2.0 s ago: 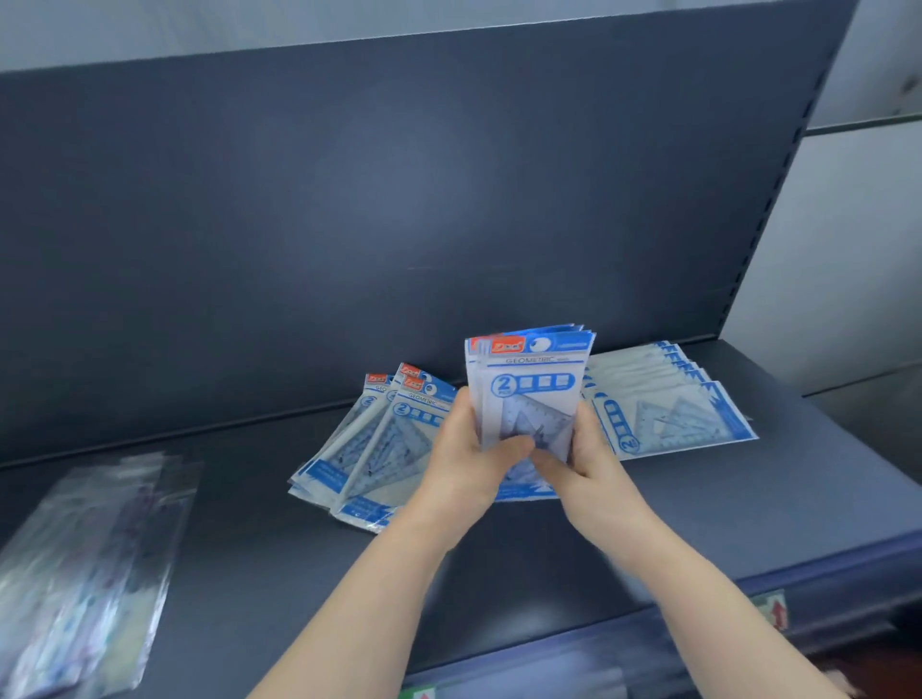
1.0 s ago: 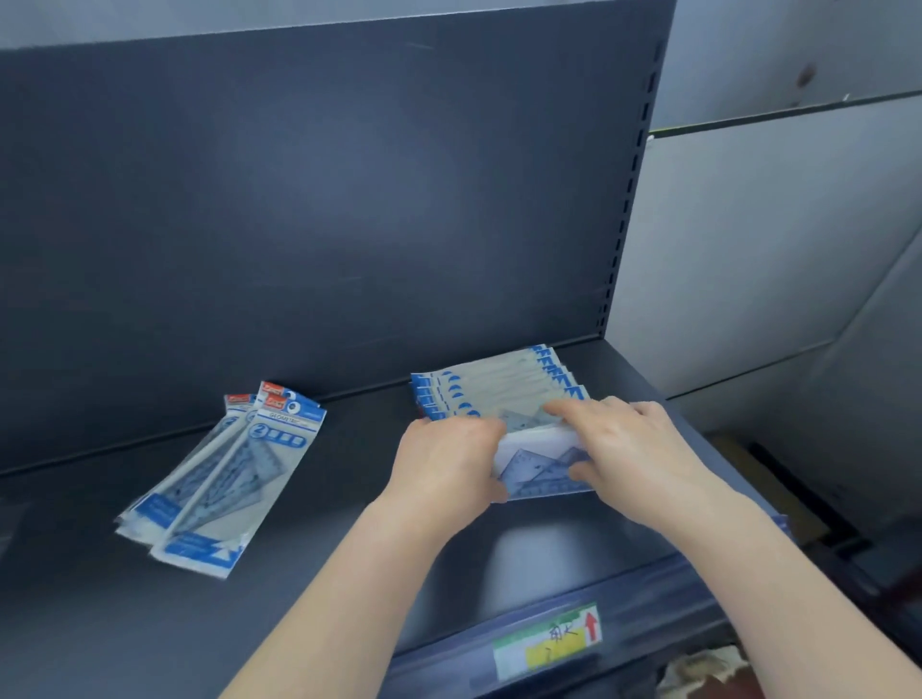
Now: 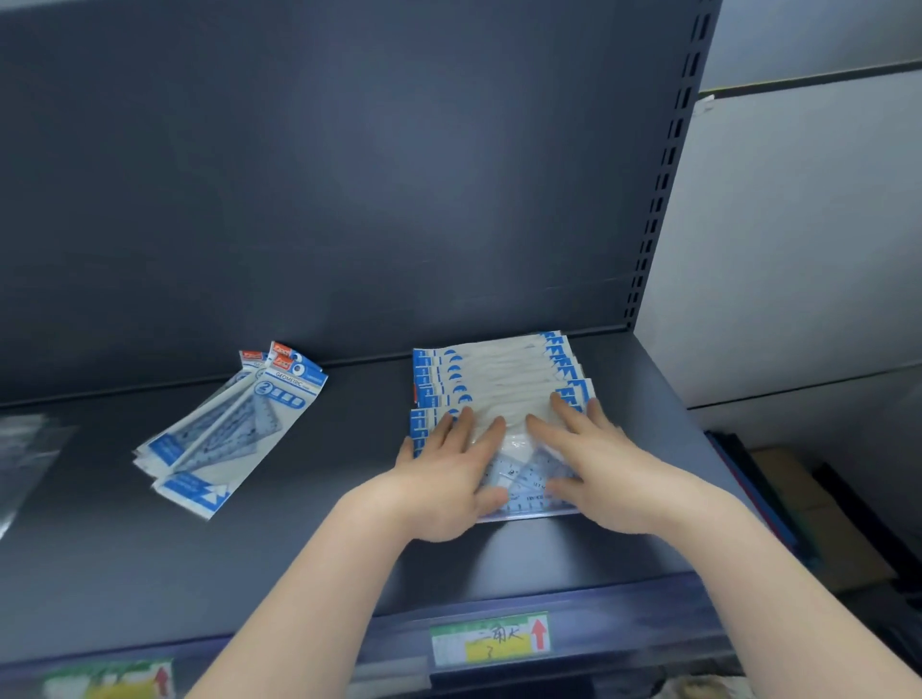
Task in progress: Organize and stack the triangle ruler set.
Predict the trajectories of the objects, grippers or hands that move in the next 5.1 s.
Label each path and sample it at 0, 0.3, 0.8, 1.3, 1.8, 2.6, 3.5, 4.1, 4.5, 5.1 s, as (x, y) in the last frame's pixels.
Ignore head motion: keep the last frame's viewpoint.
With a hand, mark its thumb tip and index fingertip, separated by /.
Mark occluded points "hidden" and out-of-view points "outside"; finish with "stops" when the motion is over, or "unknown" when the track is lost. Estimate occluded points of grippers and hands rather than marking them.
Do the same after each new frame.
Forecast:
bunch of blue-and-white triangle ruler packs: (514, 468) (507, 474) (496, 479) (508, 445) stops
bunch of blue-and-white triangle ruler packs: (235, 431) (235, 431) (235, 431) (254, 429) (232, 434) (246, 395) (528, 498) (535, 539) (534, 535) (541, 540)
left hand: (501, 488)/(500, 414) (484, 438)/(423, 375) (458, 446)/(426, 378) (260, 438)/(216, 403) (234, 456)/(221, 426) (250, 443)/(248, 397) (468, 504)/(458, 471) (509, 564)/(508, 447) (519, 554)/(479, 424) (533, 443)/(507, 392)
right hand: (546, 472)/(529, 403) (547, 432)/(582, 375) (528, 424)/(551, 379) (287, 470)/(274, 428) (249, 473)/(241, 439) (265, 431)/(255, 387) (562, 505)/(554, 426) (558, 560)/(579, 421) (553, 528)/(579, 418) (543, 429)/(553, 387)

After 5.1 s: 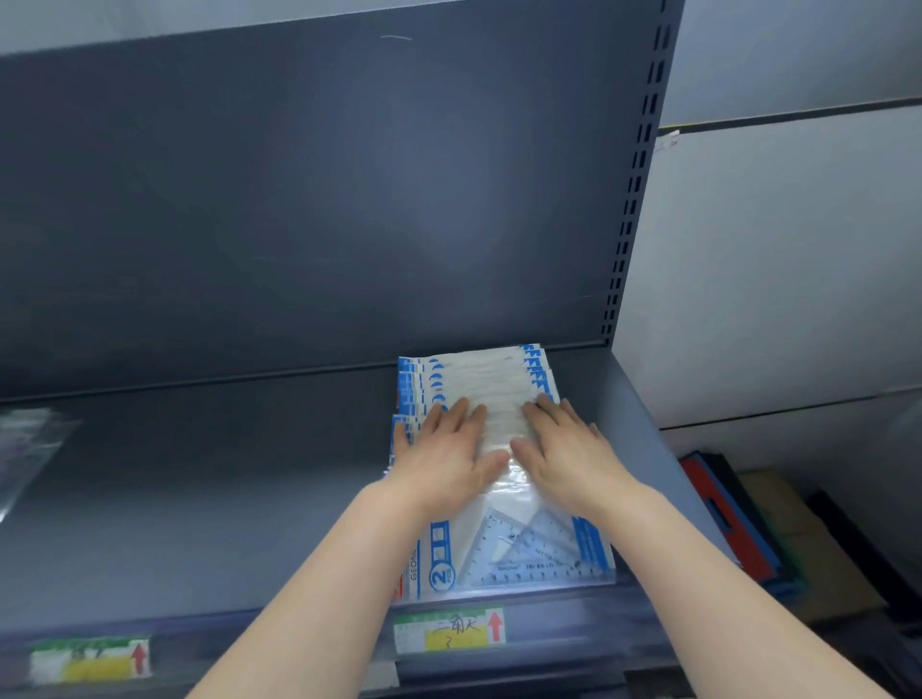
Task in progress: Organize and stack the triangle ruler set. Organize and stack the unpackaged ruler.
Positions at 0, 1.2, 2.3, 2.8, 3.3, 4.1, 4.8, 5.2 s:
stack of clear blue-print rulers: hidden hidden outside (11, 478) (113, 457) (97, 477) (82, 476) (73, 476)
stack of clear pink-tinted rulers: hidden hidden hidden hidden (44, 464) (23, 459) (51, 470) (67, 475)
clear ruler in plastic sleeve: hidden hidden hidden hidden hidden hidden (7, 470) (89, 475)
clear ruler in plastic sleeve: hidden hidden hidden hidden hidden hidden (49, 448) (156, 474)
left hand: (503, 445)/(483, 398) (360, 433)/(366, 424) outside outside (60, 492)/(101, 462) outside (15, 463)/(7, 460) (85, 456)/(78, 435)
right hand: (513, 433)/(526, 394) (411, 424)/(417, 398) outside (19, 500)/(65, 483) (128, 488)/(137, 479) outside (61, 457)/(60, 453) (155, 459)/(175, 430)

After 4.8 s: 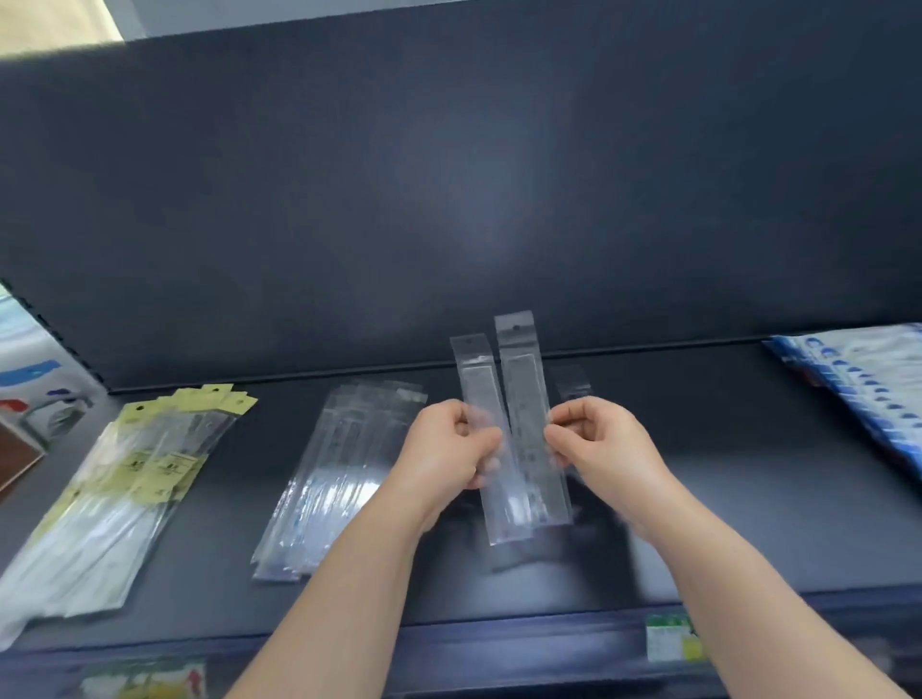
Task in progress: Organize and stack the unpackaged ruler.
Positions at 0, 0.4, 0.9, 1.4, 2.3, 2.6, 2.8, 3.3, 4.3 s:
clear ruler in plastic sleeve: (490, 440) (523, 449) hidden hidden hidden hidden hidden hidden hidden
clear ruler in plastic sleeve: (532, 418) (617, 448) hidden hidden hidden hidden hidden hidden hidden
clear pinkish ruler in plastic sleeve: hidden hidden hidden (315, 425) (434, 449) (512, 450) hidden hidden hidden
bunch of clear sleeved rulers: (339, 478) (339, 478) (339, 478) (339, 478) (339, 478) (339, 478) (343, 472) (324, 459) (499, 437)
left hand: (494, 432)/(491, 429) (522, 429)/(493, 408) (377, 480)/(329, 454) (330, 425)/(311, 441) (420, 420)/(404, 455) (492, 420)/(469, 431) (417, 463)/(366, 432) (329, 467)/(304, 484) (496, 441)/(480, 438)
right hand: (550, 427)/(547, 422) (624, 433)/(617, 403) (415, 473)/(403, 444) (360, 481)/(366, 450) (522, 455)/(508, 438) (565, 443)/(547, 423) (512, 454)/(496, 442) (382, 487)/(377, 465) (522, 421)/(506, 411)

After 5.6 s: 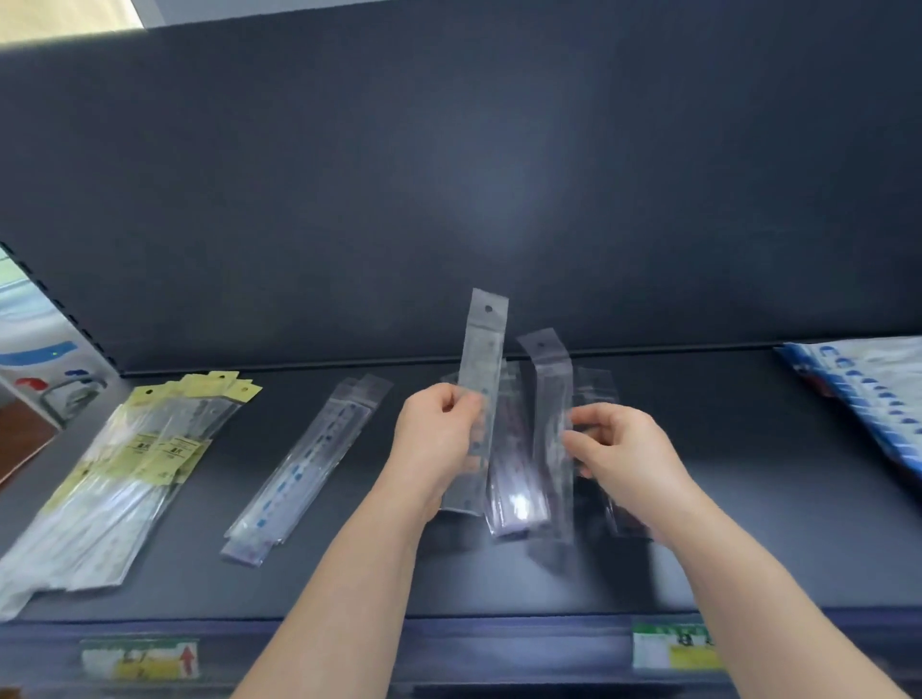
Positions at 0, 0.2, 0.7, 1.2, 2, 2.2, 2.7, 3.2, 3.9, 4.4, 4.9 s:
stack of clear blue-print rulers: (601, 435) (601, 435) (634, 458) (623, 454) stops
stack of clear pink-tinted rulers: (511, 461) (511, 461) (514, 423) (496, 436) (496, 436) (496, 436) (496, 436) (519, 449) (504, 444) stops
bunch of clear sleeved rulers: (477, 401) (540, 420) hidden hidden hidden hidden hidden hidden hidden hidden hidden
clear ruler in plastic sleeve: (552, 435) (633, 449) (639, 459) hidden hidden hidden hidden hidden hidden hidden hidden
small bunch of clear sleeved rulers: (307, 468) (307, 468) (307, 468) (328, 448) (352, 440) (462, 438) (723, 451) (634, 431) hidden hidden hidden
clear ruler in plastic sleeve: hidden hidden hidden hidden hidden (387, 406) (625, 454) hidden hidden hidden hidden
clear pinkish ruler in plastic sleeve: hidden hidden hidden hidden hidden hidden (305, 463) (305, 463) (317, 445) (298, 456) (484, 413)
left hand: (472, 396)/(484, 411) (538, 405)/(539, 410) (569, 415)/(538, 396) (318, 473)/(279, 456) (315, 429)/(319, 451) (373, 415)/(381, 417) (614, 433)/(608, 440) (519, 429)/(502, 422) (341, 448)/(304, 431) (309, 470)/(284, 471) (423, 391)/(420, 414)
right hand: (566, 433)/(561, 426) (646, 433)/(641, 412) (618, 406)/(602, 386) (381, 458)/(371, 433) (351, 440)/(342, 425) (455, 427)/(456, 407) (715, 429)/(726, 411) (647, 414)/(633, 394) (449, 432)/(447, 393) (340, 463)/(349, 437) (491, 429)/(485, 414)

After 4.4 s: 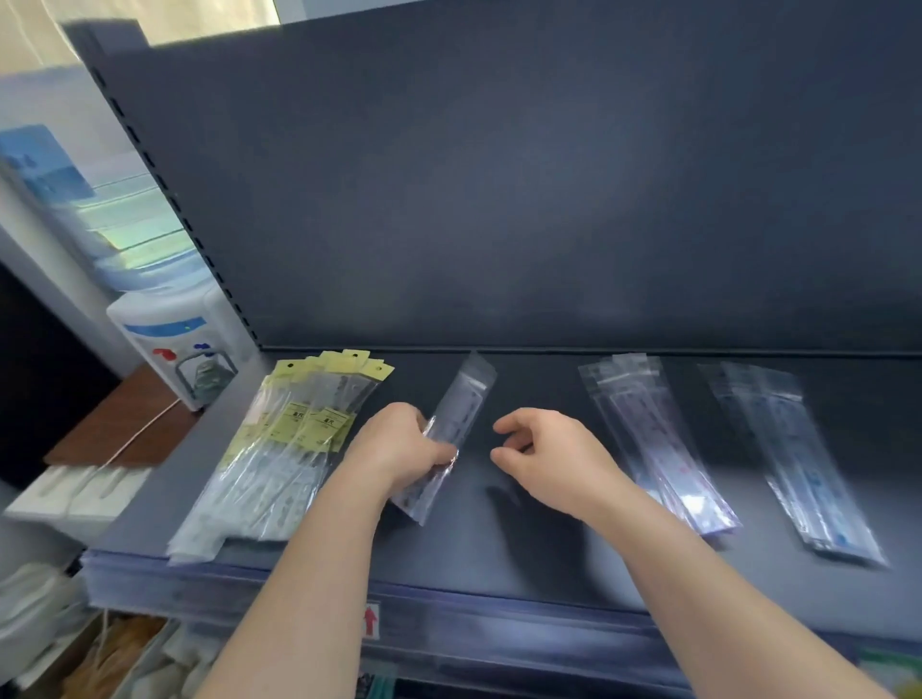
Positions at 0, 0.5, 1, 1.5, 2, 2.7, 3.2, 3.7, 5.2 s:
stack of clear blue-print rulers: (800, 461) (800, 461) (800, 461) (800, 461) (800, 461) (800, 461) (800, 461) (808, 462) (916, 377)
clear pinkish ruler in plastic sleeve: (447, 435) (658, 405) outside (723, 389) hidden hidden hidden hidden hidden
clear ruler in plastic sleeve: hidden (577, 377) (794, 442) (840, 440) (887, 438) outside outside (813, 463) hidden
left hand: (456, 450)/(431, 449) (578, 379)/(573, 403) (821, 455)/(769, 409) (710, 374)/(699, 353) (811, 415)/(792, 401) (911, 453)/(888, 422) outside/(907, 311) (800, 456)/(744, 370) outside/(898, 368)
right hand: (494, 445)/(495, 421) (661, 423)/(654, 407) outside (830, 414)/(808, 382) (845, 458)/(885, 398) outside outside (848, 482)/(829, 421) (911, 459)/(894, 397)

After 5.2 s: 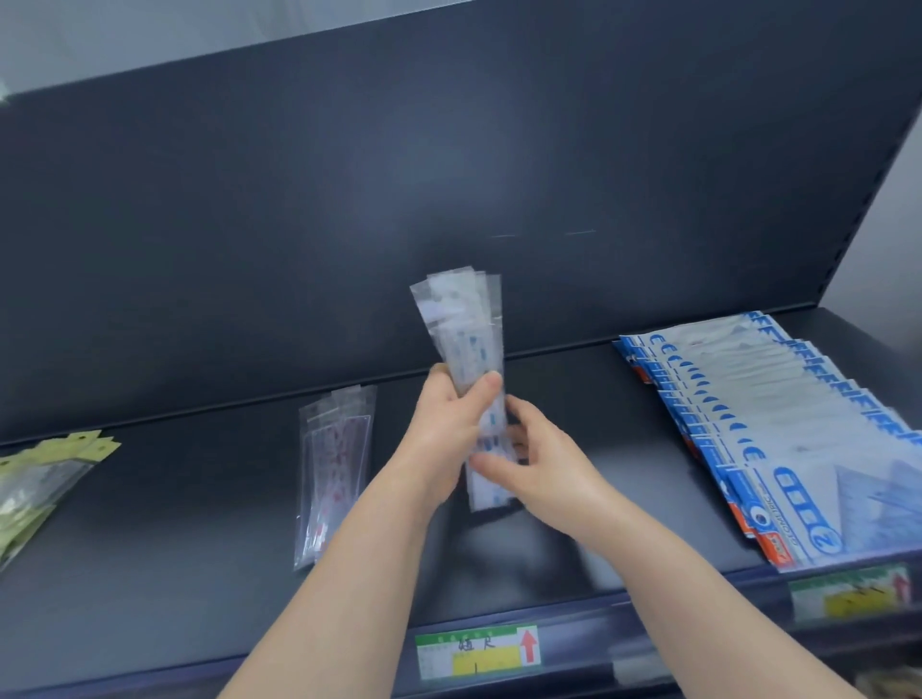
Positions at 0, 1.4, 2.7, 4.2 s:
stack of clear blue-print rulers: (473, 382) (462, 421) (421, 428) (421, 428)
stack of clear pink-tinted rulers: (333, 473) (345, 480) (310, 506) (376, 486)
left hand: (498, 378)/(486, 372) (332, 432)/(372, 399) (264, 536)/(291, 474) (328, 493)/(331, 472)
right hand: (467, 454)/(487, 396) (496, 426)/(495, 418) (280, 534)/(308, 472) (381, 492)/(384, 469)

